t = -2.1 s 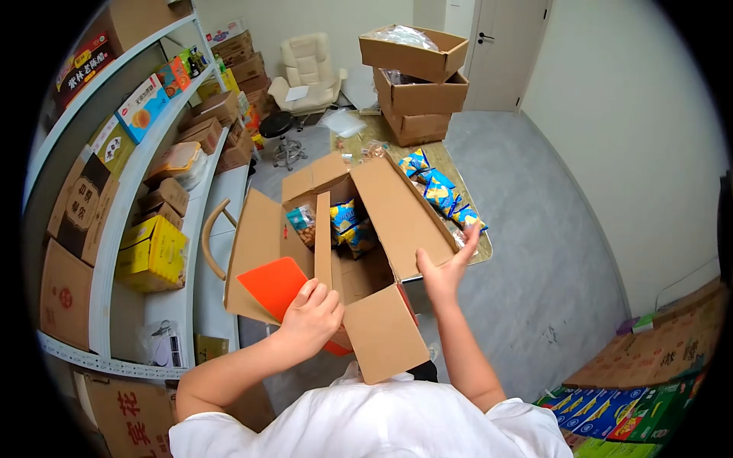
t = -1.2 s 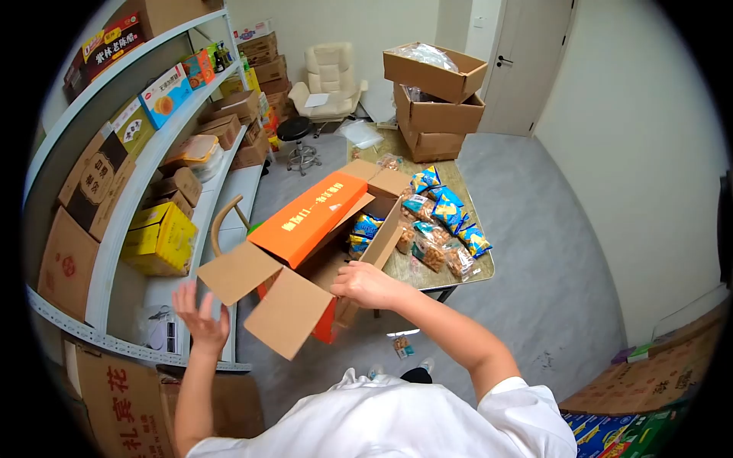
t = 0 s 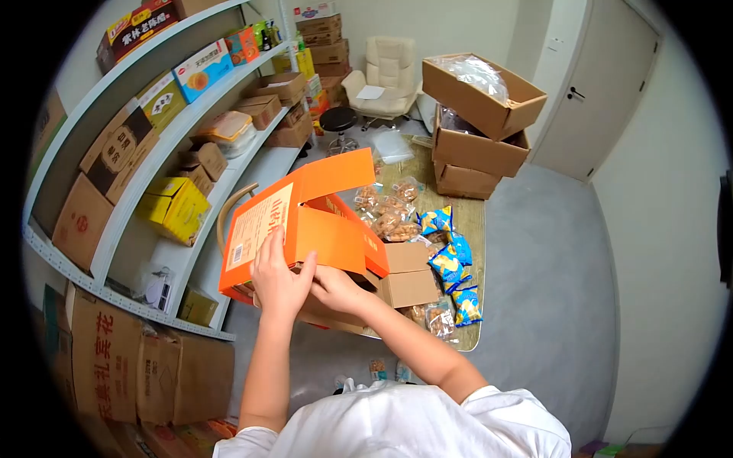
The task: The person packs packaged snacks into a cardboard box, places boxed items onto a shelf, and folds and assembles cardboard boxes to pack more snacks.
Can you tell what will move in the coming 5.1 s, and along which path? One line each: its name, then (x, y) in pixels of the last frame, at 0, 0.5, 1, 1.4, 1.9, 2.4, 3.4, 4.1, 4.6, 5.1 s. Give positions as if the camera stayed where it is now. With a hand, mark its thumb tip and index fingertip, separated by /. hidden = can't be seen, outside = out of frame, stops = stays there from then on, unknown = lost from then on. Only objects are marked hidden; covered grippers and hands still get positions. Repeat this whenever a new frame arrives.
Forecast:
orange cardboard box: (307, 243) (312, 252) (289, 271) (277, 273) (287, 264) (335, 183) (394, 130) (406, 130) (377, 131) (208, 332)
brown cardboard insert: hidden hidden hidden hidden (313, 269) (352, 226) hidden (430, 209) (422, 255) (395, 334)
blue and yellow snack bag: hidden hidden (281, 303) (255, 309) (266, 306) (335, 274) (504, 190) (526, 200) hidden hidden
left hand: (313, 257)/(279, 226) (295, 273)/(274, 242) (245, 279)/(244, 288) (237, 295)/(242, 303) (232, 291)/(240, 297) (364, 194)/(359, 198) (496, 148)/(500, 144) (512, 151)/(509, 149) (532, 134)/(507, 160) (115, 389)/(143, 405)
right hand: (306, 285)/(295, 269) (314, 287)/(308, 270) (320, 280)/(325, 255) (288, 267)/(296, 233) (352, 240)/(362, 243) (426, 200)/(417, 201) (452, 172)/(438, 168) (472, 169)/(458, 169) (477, 146)/(458, 144) (325, 326)/(314, 298)

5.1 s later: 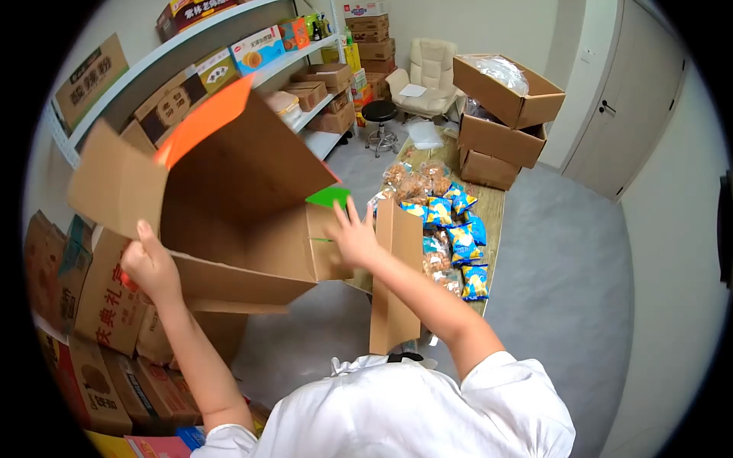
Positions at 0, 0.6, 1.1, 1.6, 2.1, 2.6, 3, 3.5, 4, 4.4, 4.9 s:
orange cardboard box: (235, 212) (286, 354) (273, 359) (273, 376) (289, 376) (305, 364) (315, 365) (325, 363) (325, 363) (326, 356) (328, 352)
brown cardboard insert: (396, 275) (381, 278) (364, 274) (317, 319) (319, 316) (318, 316) (324, 322) (329, 325) (330, 323) (326, 327) (330, 321)
left hand: (140, 220)/(153, 253) (207, 372)/(221, 374) (207, 380)/(220, 380) (218, 391)/(230, 392) (256, 400)/(263, 399) (278, 389)/(284, 387) (297, 387)/(302, 383) (310, 387)/(314, 389) (304, 361)/(307, 357) (307, 359)/(300, 353) (282, 349)/(278, 346)
right hand: (334, 255)/(329, 228) (381, 280)/(377, 269) (414, 267)/(414, 248) (368, 306)/(368, 303) (354, 313)/(354, 305) (343, 322)/(346, 320) (348, 323)/(350, 316) (351, 314)/(349, 314) (349, 319)/(349, 313) (345, 324)/(345, 317) (350, 322)/(352, 311)

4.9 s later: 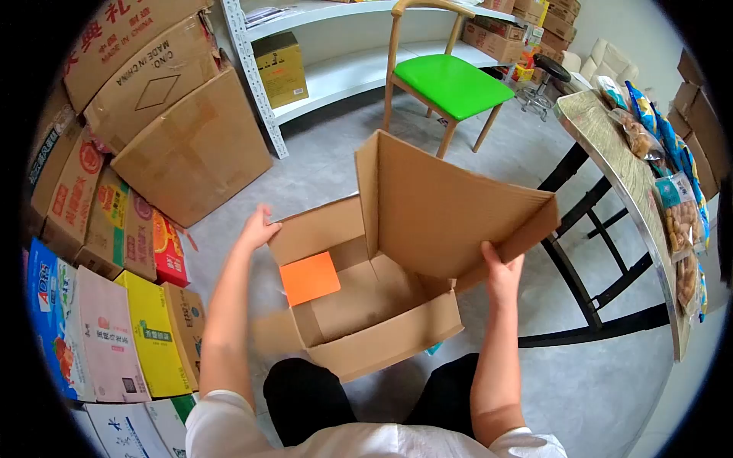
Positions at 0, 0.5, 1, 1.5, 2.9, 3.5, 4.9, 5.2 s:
orange cardboard box: (361, 289) (364, 290) (357, 282) (361, 282) (361, 282) (378, 280) (298, 196) (294, 170)
brown cardboard insert: (449, 212) (378, 231) (352, 278) (356, 288) (359, 292) (374, 290) (294, 211) (289, 208)
clear snack bag with teal label: (434, 348) (434, 348) hidden hidden hidden hidden (448, 266) (527, 185)
left hand: (278, 230)/(275, 221) (334, 294)/(343, 260) (250, 298)/(252, 289) (289, 264)/(287, 268) (321, 311)/(326, 288) (342, 305)/(336, 299) (226, 266)/(227, 265) (212, 279)/(212, 274)
right hand: (485, 244)/(499, 224) (429, 264)/(430, 252) (381, 303)/(374, 290) (361, 310)/(354, 299) (386, 289)/(382, 272) (439, 333)/(449, 319) (465, 270)/(465, 270) (549, 212)/(546, 191)

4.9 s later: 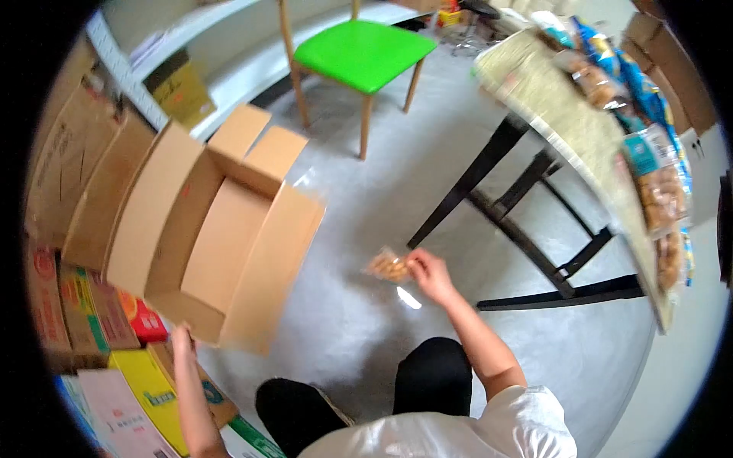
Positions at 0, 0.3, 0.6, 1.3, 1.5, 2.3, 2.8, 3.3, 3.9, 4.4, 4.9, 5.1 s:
orange cardboard box: (218, 240) (194, 234) (122, 220) hidden hidden hidden hidden hidden hidden hidden hidden hidden
brown cardboard insert: (227, 244) (216, 251) (184, 258) outside (608, 9) outside hidden hidden hidden hidden hidden hidden
clear snack bag with teal label: (389, 267) (421, 264) hidden hidden hidden hidden hidden hidden hidden hidden hidden hidden
left hand: (187, 322)/(187, 320) (176, 348)/(174, 343) (130, 390)/(130, 379) unknown
right hand: (410, 263)/(410, 263) (463, 269)/(453, 247) (688, 122)/(686, 127) (701, 239)/(695, 244) (691, 291)/(688, 295) (714, 308)/(708, 311) unknown

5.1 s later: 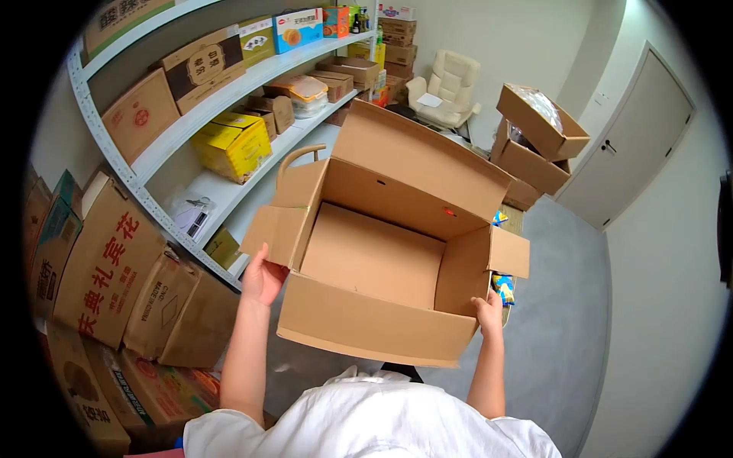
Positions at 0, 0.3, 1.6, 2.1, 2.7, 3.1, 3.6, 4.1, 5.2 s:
orange cardboard box: (384, 243) (376, 231) (339, 110) (348, 112) (389, 133) (432, 135) (457, 191) (457, 335) (436, 260)
brown cardboard insert: (373, 254) (365, 238) hidden hidden hidden hidden hidden hidden (427, 260)
left hand: (264, 243)/(273, 234) (258, 239)/(268, 227) (274, 81)/(273, 61) (284, 68)/(289, 49) (325, 69)/(337, 48) (371, 73)/(383, 52) (425, 118)/(439, 115) (409, 215)/(417, 217) (442, 207)/(476, 210)
right hand: (474, 300)/(473, 289) (470, 281)/(469, 269) (425, 206)/(429, 197) (411, 217)/(419, 211) (412, 267)/(425, 264) (442, 274)/(453, 271) (454, 325)/(463, 323) (369, 390)/(379, 391) (436, 365)/(447, 371)

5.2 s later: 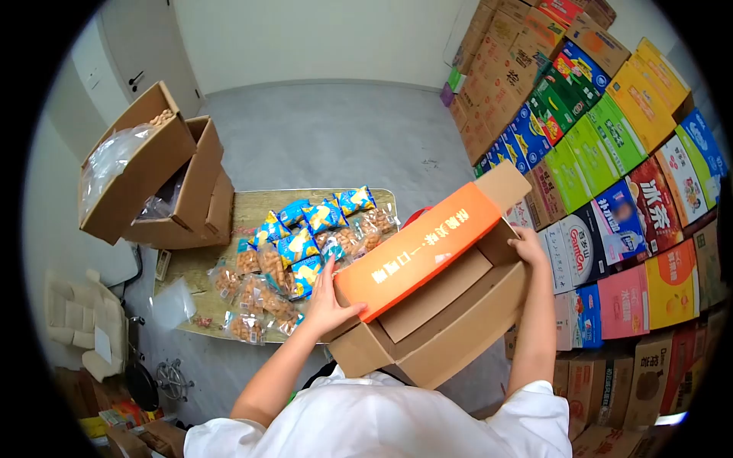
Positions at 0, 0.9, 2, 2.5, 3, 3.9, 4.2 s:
orange cardboard box: (426, 286) (437, 263) (420, 246) (420, 242) (407, 240) (390, 239) (389, 238)
brown cardboard insert: (433, 295) (437, 281) hidden (435, 247) (423, 239) (405, 244) (404, 245)
left hand: (365, 308)/(335, 260) (392, 300)/(396, 245) (355, 237)/(343, 221) (369, 206)/(367, 183) (351, 214)/(346, 194) (329, 207)/(326, 187) (341, 255)/(337, 225)
right hand: (509, 243)/(506, 232) (445, 293)/(481, 284) (469, 272)/(466, 246) (469, 276)/(468, 249) (460, 270)/(458, 241) (443, 268)/(440, 239) (431, 254)/(430, 229)

